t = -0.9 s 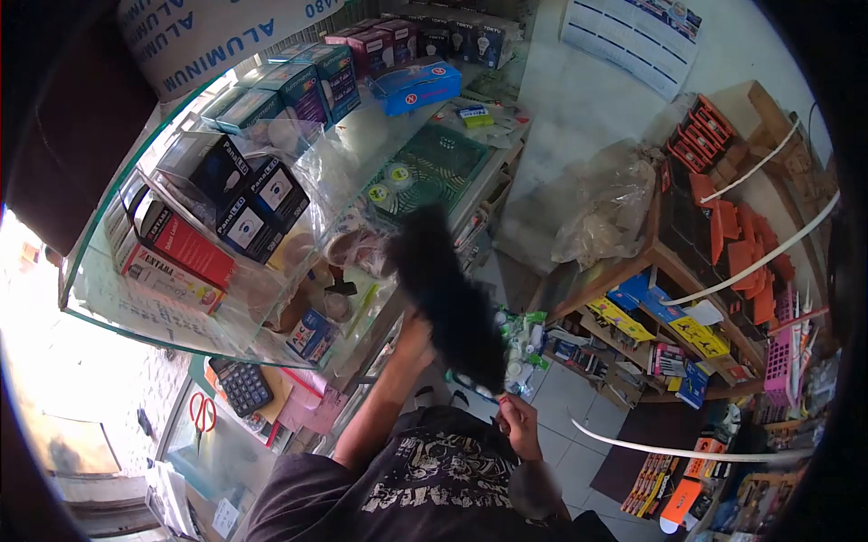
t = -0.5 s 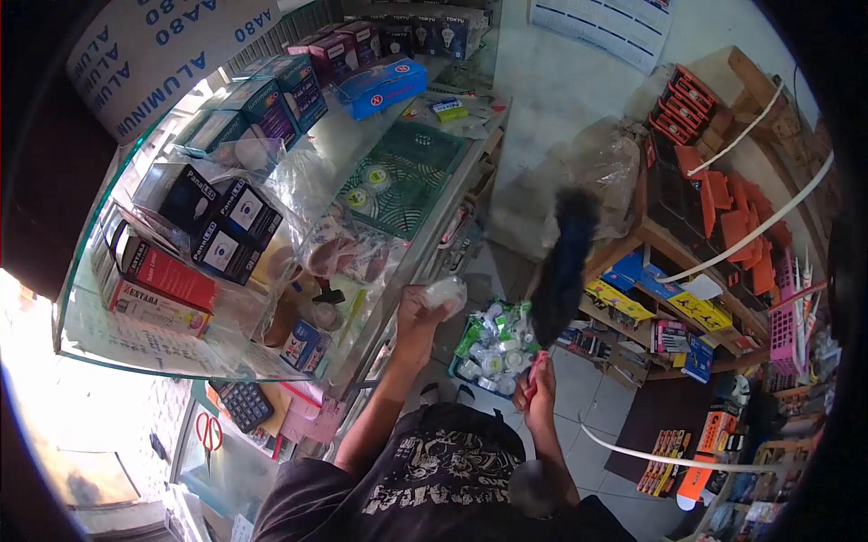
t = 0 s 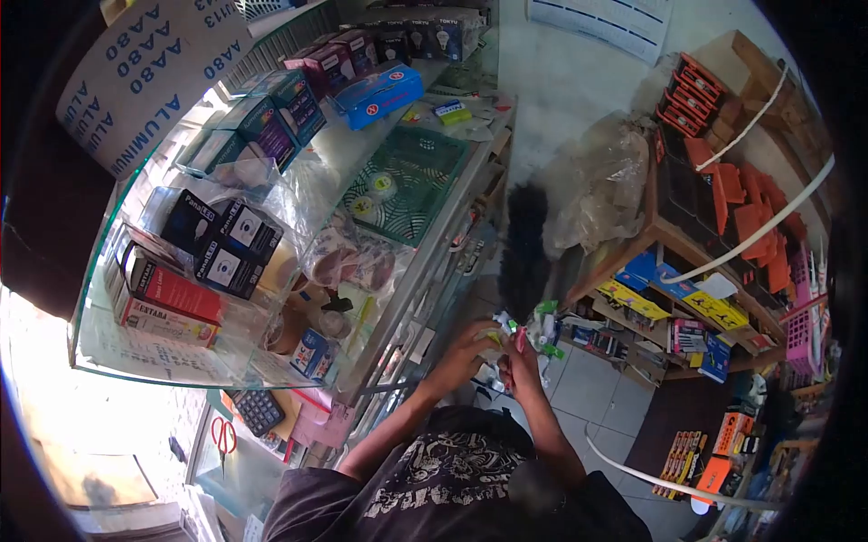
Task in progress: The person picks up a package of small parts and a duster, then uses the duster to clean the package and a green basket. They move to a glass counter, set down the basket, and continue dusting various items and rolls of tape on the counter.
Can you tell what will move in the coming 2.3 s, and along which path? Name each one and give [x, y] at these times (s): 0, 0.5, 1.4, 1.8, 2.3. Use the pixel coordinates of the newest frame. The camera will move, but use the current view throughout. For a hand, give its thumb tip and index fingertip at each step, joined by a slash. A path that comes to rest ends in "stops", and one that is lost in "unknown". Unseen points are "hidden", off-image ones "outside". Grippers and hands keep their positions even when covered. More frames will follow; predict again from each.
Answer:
black feather duster with pink handle: [523, 257] [534, 163] [541, 161] [551, 226] [567, 295]
small clear package with round green label: [494, 341] [470, 235] [399, 165] stops
left hand: [480, 357]/[497, 344] [461, 249]/[464, 251] [397, 160]/[408, 169] [399, 161]/[415, 167] [508, 292]/[508, 294]
right hand: [509, 334]/[510, 340] [482, 239]/[495, 247] [502, 243]/[513, 250] [530, 307]/[529, 317] [556, 366]/[550, 372]

